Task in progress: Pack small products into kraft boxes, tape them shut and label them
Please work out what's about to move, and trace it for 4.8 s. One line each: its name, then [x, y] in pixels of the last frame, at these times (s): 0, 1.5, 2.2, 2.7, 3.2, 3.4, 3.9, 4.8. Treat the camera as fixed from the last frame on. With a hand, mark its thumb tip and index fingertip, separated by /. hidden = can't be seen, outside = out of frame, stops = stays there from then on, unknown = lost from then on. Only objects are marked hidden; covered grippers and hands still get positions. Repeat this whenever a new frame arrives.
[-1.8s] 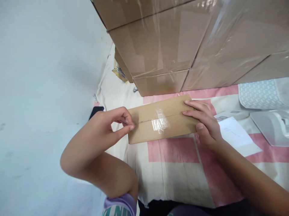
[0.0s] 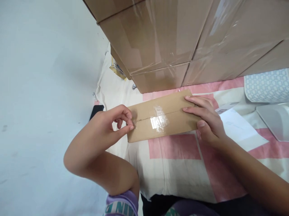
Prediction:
short strip of clear tape: [135, 124] [134, 125] [135, 134] [134, 127] stops
left hand: [131, 125]/[130, 125] [130, 124]/[130, 124] [130, 133]/[129, 135] [131, 126]/[131, 126] [132, 125]/[131, 125] [131, 125]/[130, 125] [132, 127]/[128, 128] [133, 127]/[132, 125]

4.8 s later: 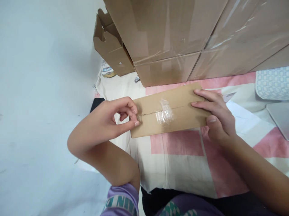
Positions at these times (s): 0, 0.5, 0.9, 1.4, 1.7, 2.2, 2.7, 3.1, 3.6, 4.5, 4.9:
long taped kraft box: [168, 111] [168, 111] [168, 110] [168, 110] [168, 110] [169, 109] [170, 104] [171, 104] [168, 107] stops
short strip of clear tape: [139, 119] [139, 118] [140, 117] [140, 116] [140, 116] [139, 113] [139, 109] [140, 108] [137, 109] [138, 102] hidden
left hand: [138, 120]/[136, 118] [134, 121]/[136, 118] [134, 121]/[137, 118] [135, 119]/[137, 117] [136, 118]/[137, 116] [137, 115]/[136, 114] [137, 113]/[138, 111] [136, 113]/[140, 110] [133, 109]/[135, 108] [139, 105]/[140, 78] [142, 94]/[147, 84]

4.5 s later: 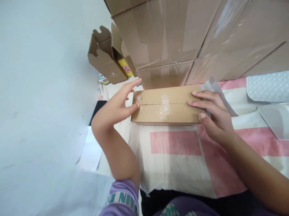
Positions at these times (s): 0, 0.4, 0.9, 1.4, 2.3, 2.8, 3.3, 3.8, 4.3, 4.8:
long taped kraft box: [167, 106] [165, 106] [162, 107] [168, 110] [162, 112] stops
white label sheet: [219, 93] [219, 93] outside [264, 110] [251, 132] [238, 157] [224, 151] [226, 149] [224, 146] [220, 149]
left hand: [140, 105]/[142, 81] [143, 95]/[148, 87] [143, 92]/[143, 87] [166, 102]/[163, 90] [262, 167]/[239, 131] [228, 148]/[217, 134] [217, 140]/[206, 127] [218, 139]/[219, 127] [214, 134]/[211, 129] [209, 132]/[206, 130]
right hand: [198, 113]/[188, 104] [198, 112]/[189, 105] [250, 98]/[241, 90] [227, 113]/[223, 105] [256, 126]/[247, 104] [232, 148]/[216, 134] [228, 143]/[223, 140] [231, 139]/[223, 135] [229, 144]/[217, 137] [219, 139]/[214, 137]

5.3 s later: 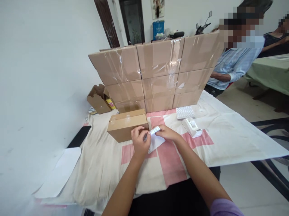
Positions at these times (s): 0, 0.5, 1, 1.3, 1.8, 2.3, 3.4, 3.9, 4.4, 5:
white label sheet: [155, 139] [155, 138] [155, 136] [155, 134] [159, 135] [165, 130] [165, 120] stops
small white sticker: hidden hidden hidden hidden hidden [147, 131] [149, 131] [155, 122] stops
left hand: [148, 132]/[149, 134] [152, 133]/[149, 131] [143, 132]/[146, 133] [145, 132]/[146, 128] [146, 131]/[146, 128] [145, 130]/[145, 128] [146, 131]/[146, 129] [107, 127]/[112, 126] [106, 128]/[114, 123] [108, 128]/[116, 123]
right hand: [156, 135]/[156, 135] [157, 133]/[153, 133] [158, 132]/[155, 131] [158, 126]/[158, 124] [157, 125]/[157, 126] [166, 120]/[166, 120] [150, 131]/[151, 134] [155, 123]/[154, 124] [153, 126]/[151, 122] [154, 126]/[152, 122]

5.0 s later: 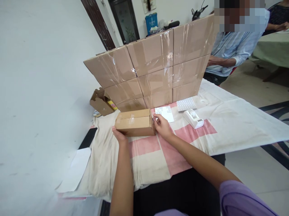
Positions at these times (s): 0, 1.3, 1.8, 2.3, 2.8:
small white sticker: [154, 118] [157, 120] [157, 121] [158, 123] hidden
right hand: [154, 120]/[152, 117] [155, 124]/[155, 120] [156, 123]/[155, 124] [156, 126]/[157, 123] [149, 142]/[149, 113]

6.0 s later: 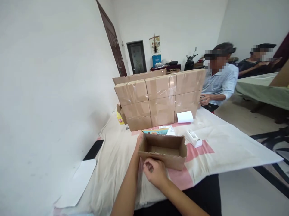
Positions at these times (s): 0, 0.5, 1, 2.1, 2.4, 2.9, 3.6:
kraft box with tabbed flaps: [163, 151] [168, 153] [156, 160] [160, 160] [160, 163] [158, 161] [156, 157]
blue snack packet: [156, 131] [125, 124] [166, 148] hidden hidden hidden hidden
left hand: [146, 130]/[146, 128] [108, 126]/[114, 128] [157, 146]/[155, 148] [140, 155]/[138, 146] [142, 159]/[139, 144] [153, 169]/[152, 153] [150, 164]/[149, 152]
right hand: [143, 165]/[142, 166] [202, 164]/[205, 148] [172, 158]/[170, 148] [173, 150]/[173, 138] [172, 152]/[169, 144] [173, 154]/[169, 145] [171, 151]/[166, 147]

